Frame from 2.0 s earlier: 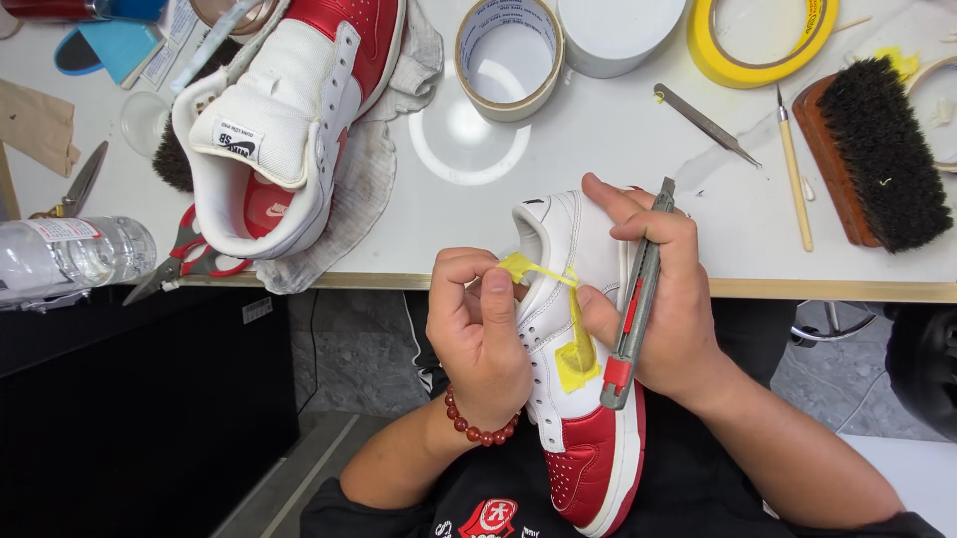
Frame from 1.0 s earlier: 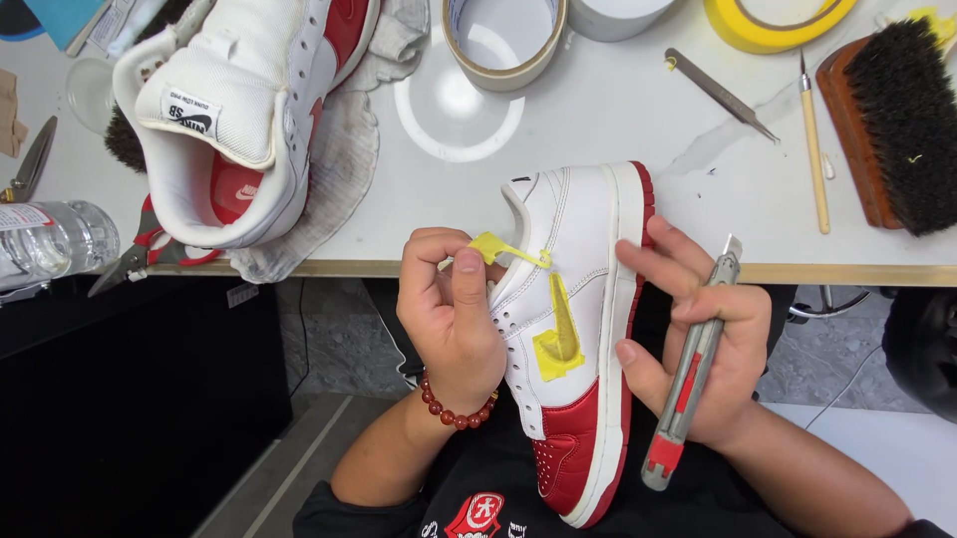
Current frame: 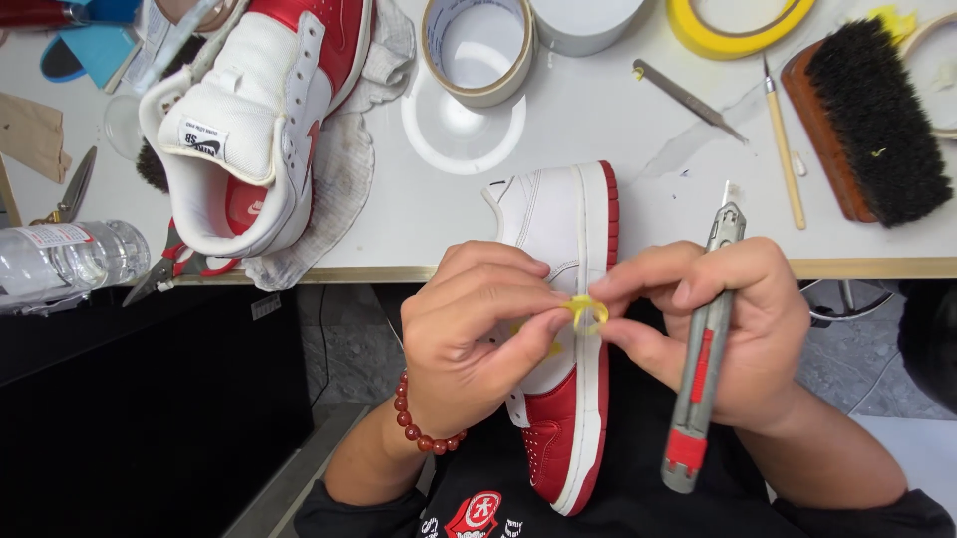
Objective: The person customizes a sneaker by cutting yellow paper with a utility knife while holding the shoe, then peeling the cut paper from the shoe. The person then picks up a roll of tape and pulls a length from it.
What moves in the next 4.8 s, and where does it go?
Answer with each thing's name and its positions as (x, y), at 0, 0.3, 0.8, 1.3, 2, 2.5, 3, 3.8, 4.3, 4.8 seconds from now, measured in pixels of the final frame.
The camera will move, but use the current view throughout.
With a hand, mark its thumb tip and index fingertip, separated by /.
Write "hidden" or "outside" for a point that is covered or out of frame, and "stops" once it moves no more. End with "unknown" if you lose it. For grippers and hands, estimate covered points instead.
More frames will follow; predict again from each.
white and red sneaker with yellow masking tape: (565, 335) (565, 335) (549, 330) (545, 326) (557, 309) (540, 255) (557, 284) (573, 336) (563, 363) (568, 358)
gray and red utility knife: (704, 351) (732, 300) (744, 180) (753, 162) (761, 175) (779, 165) (812, 157) (764, 189) (751, 189) (820, 261)
strip of yellow masking tape: (585, 311) (645, 255) (688, 147) (705, 154) (751, 128) (792, 110) (791, 112) (789, 117) (747, 123) (760, 116)
left hand: (561, 312)/(558, 299) (548, 288)/(542, 263) (502, 247)/(491, 223) (500, 248)/(493, 222) (507, 239)/(508, 168) (514, 214)/(507, 125) (533, 235)/(530, 141) (547, 271)/(545, 186) (538, 297)/(544, 206) (539, 340)/(572, 192)
right hand: (620, 332)/(688, 284) (674, 259)/(735, 250) (703, 154)/(747, 141) (710, 134)/(762, 127) (760, 128)/(794, 131) (794, 121)/(829, 124) (826, 137)/(863, 125) (742, 139)/(802, 139) (742, 136)/(792, 161) (754, 187)/(755, 163)

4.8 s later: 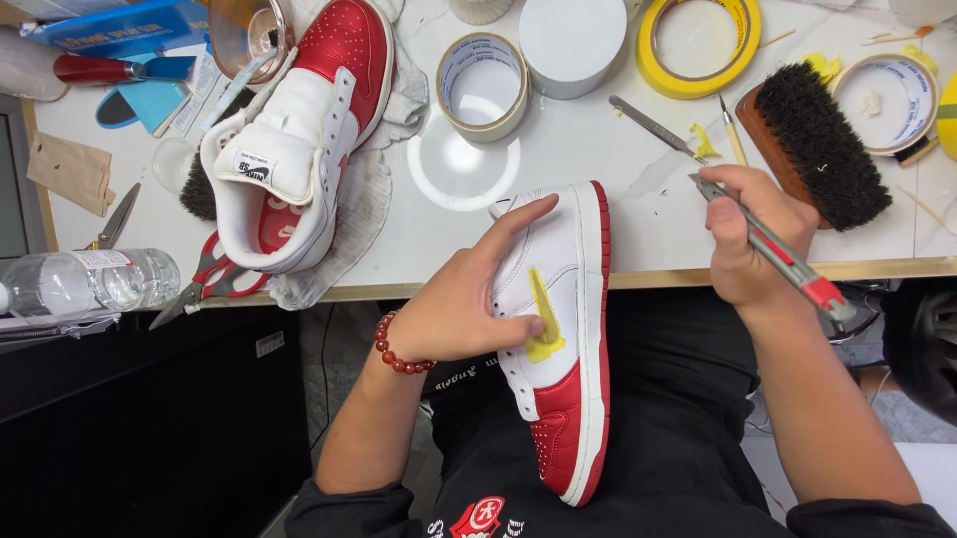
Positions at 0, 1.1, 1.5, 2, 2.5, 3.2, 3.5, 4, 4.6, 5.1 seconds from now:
white and red sneaker with yellow masking tape: (558, 341) (570, 317) (568, 314) (562, 312) (560, 311) (566, 311) (567, 312) (566, 310) (566, 302) (568, 300)
gray and red utility knife: (775, 251) (713, 359) (685, 338) (680, 342) (692, 322) (695, 325) (688, 356) (673, 371) (679, 365) (671, 372)
left hand: (532, 329)/(554, 200) (531, 330)/(527, 314) (521, 327)/(519, 307) (521, 328)/(522, 305) (533, 325)/(527, 315) (532, 316)/(531, 295) (530, 325)/(531, 300) (533, 325)/(531, 302) (529, 321)/(520, 311) (531, 321)/(530, 300)
right hand: (710, 191)/(712, 172) (631, 327)/(641, 313) (588, 319)/(598, 309) (585, 328)/(596, 317) (606, 311)/(619, 309) (610, 311)/(618, 302) (591, 329)/(608, 323) (579, 336)/(597, 329) (585, 328)/(603, 317) (580, 335)/(593, 322)

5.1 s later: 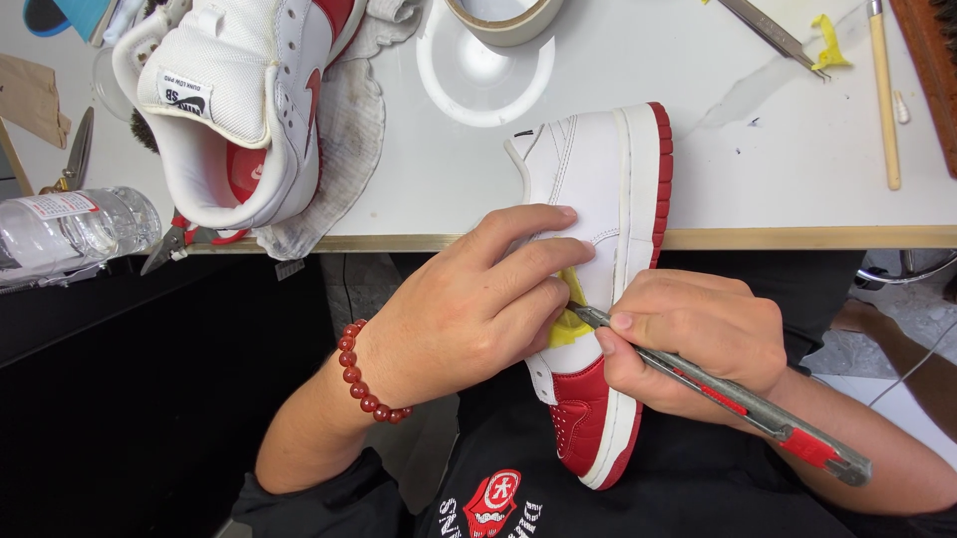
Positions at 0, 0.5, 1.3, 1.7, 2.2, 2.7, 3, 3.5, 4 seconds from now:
gray and red utility knife: (718, 392) (718, 389) (712, 387) (721, 379) (726, 373) (719, 377) (720, 381) (706, 374) (703, 370)
left hand: (545, 313)/(544, 291) (547, 300)/(538, 289) (536, 307)/(527, 295) (537, 312)/(524, 306) (533, 327)/(524, 324) (526, 304)/(519, 296) stops
right hand: (605, 329)/(623, 320) (604, 327)/(625, 318) (602, 324)/(627, 314) (612, 320)/(637, 307) (613, 317)/(638, 306) (603, 322)/(627, 317) (602, 326)/(627, 318) (589, 326)/(608, 319) (587, 328)/(607, 317)

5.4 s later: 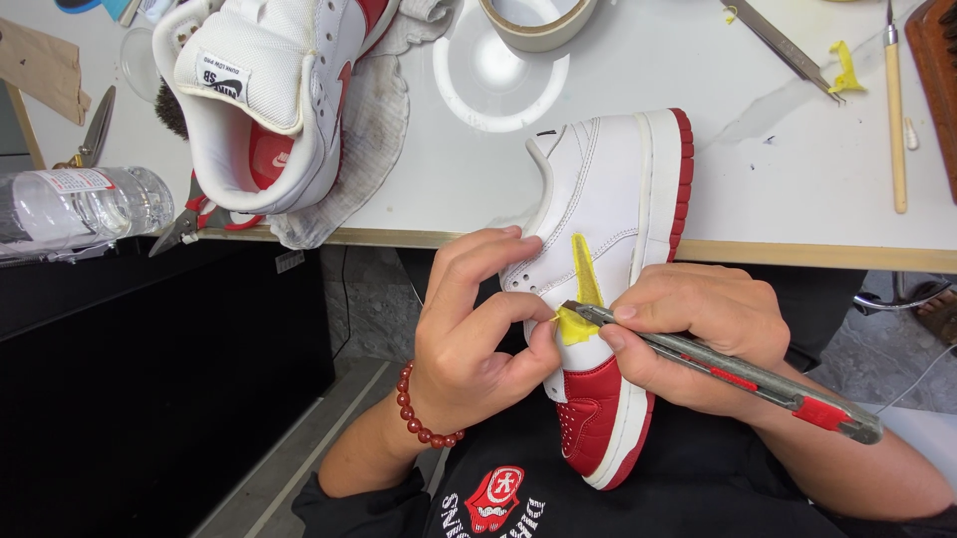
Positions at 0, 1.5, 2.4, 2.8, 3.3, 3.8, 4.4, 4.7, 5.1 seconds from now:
white and red sneaker with yellow masking tape: (604, 294) (593, 303) (590, 318) (577, 320) (593, 305) (609, 308) (557, 317) (545, 328) (534, 332)
gray and red utility knife: (724, 369) (772, 349) (774, 422) (639, 394) (708, 336) (696, 399) (765, 483) (753, 497) (743, 488)
tiny yellow tape scrap: (555, 315) (518, 334) (919, 121) stops
left hand: (552, 319)/(537, 313) (525, 345)/(509, 324) (857, 84)/(877, 46) (609, 143)/(619, 92) (552, 297)/(555, 168) (594, 311)/(612, 146) (587, 400)/(509, 303) (594, 409)/(514, 342) (594, 417)/(503, 363)
right hand: (609, 327)/(630, 314) (660, 323)/(679, 310) (707, 339)/(749, 319) (585, 368)/(582, 348) (636, 287)/(673, 268) (621, 345)/(667, 337) (634, 425)/(715, 433) (628, 421)/(716, 450) (626, 424)/(704, 446)

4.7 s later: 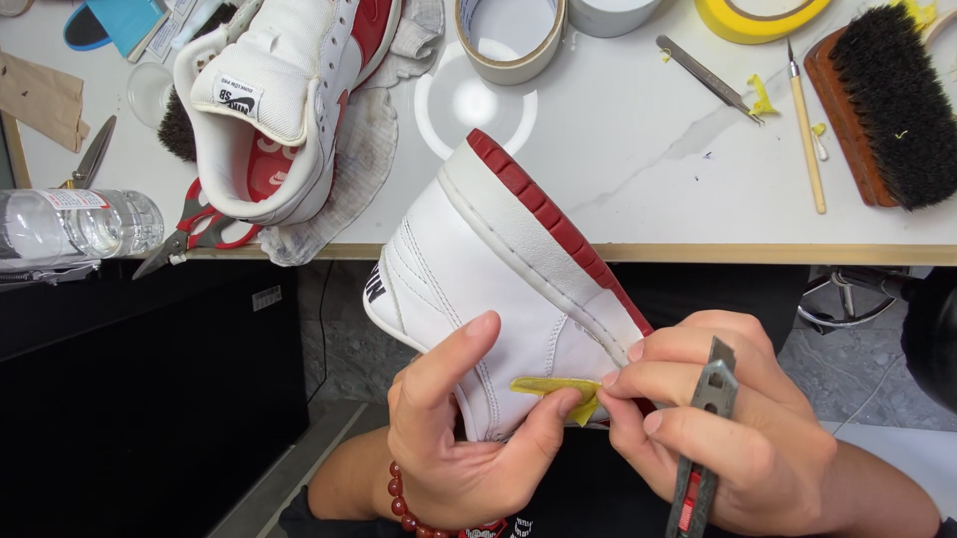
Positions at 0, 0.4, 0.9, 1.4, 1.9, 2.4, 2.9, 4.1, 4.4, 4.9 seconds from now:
white and red sneaker with yellow masking tape: (516, 311) (507, 316) (512, 317) (525, 322) (525, 322) (515, 318) (514, 320) (502, 309) stops
gray and red utility knife: (701, 448) (694, 445) (710, 419) (743, 451) (705, 396) (700, 392) (743, 414) (688, 454) (664, 448) (661, 449)
left hand: (564, 389)/(488, 320) (563, 397)/(478, 338) (553, 387)/(482, 324) (552, 390)/(484, 324) (579, 396)/(510, 360) (578, 391)/(510, 365) (561, 395)/(475, 390) (552, 395)/(484, 367) (558, 390)/(526, 410) (554, 399)/(460, 384)
right hand: (595, 399)/(665, 401) (593, 403)/(658, 405) (608, 402)/(669, 370) (675, 439)/(698, 397) (597, 386)/(664, 336) (593, 365)/(663, 329) (616, 381)/(703, 362) (684, 475)/(710, 430) (655, 475)/(679, 439) (645, 481)/(666, 438)

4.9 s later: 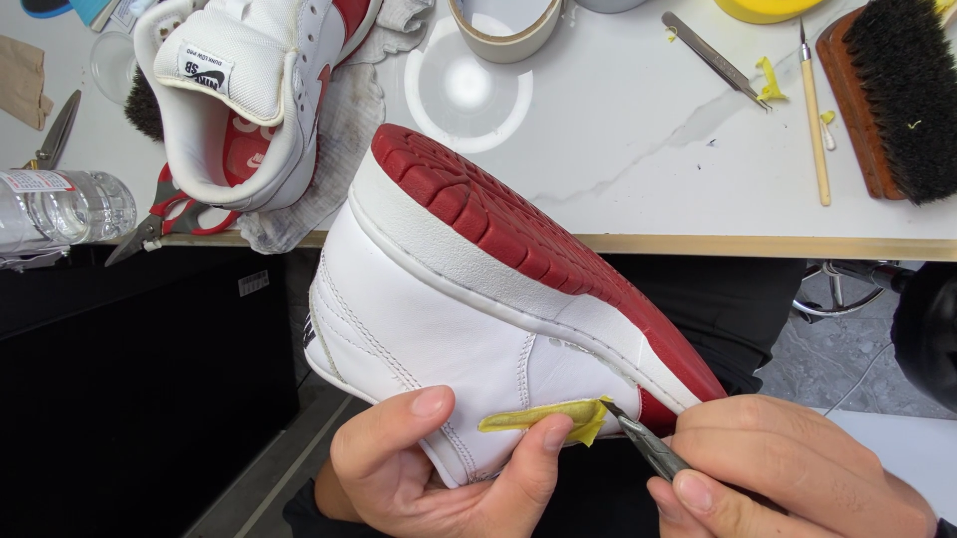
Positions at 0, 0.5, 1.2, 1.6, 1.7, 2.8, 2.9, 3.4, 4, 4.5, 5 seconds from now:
white and red sneaker with yellow masking tape: (496, 317) (500, 321) (506, 321) (505, 313) (506, 314) (515, 316) (512, 317) (512, 322) (497, 354) (495, 345) (505, 360)
gray and red utility knife: (670, 463) (675, 472) (680, 478) (710, 471) (713, 472) (722, 477) (710, 473) (744, 478) (706, 454) (714, 443) (708, 451)
left hand: (557, 408)/(457, 396) (558, 416)/(480, 407) (560, 424)/(481, 410) (555, 415)/(443, 382) (555, 413)/(442, 377) (555, 423)/(457, 385) (551, 418)/(448, 381) (550, 422)/(448, 386) (574, 444)/(522, 359) (546, 424)/(520, 489) (555, 447)/(502, 414)
right hand: (651, 493)/(677, 455) (658, 499)/(662, 463) (662, 501)/(661, 471) (680, 471)/(720, 444) (684, 469)/(728, 446) (693, 496)/(734, 460) (680, 469)/(719, 445) (701, 502)/(745, 460) (601, 406)/(666, 430) (607, 405)/(677, 417) (607, 408)/(670, 433)

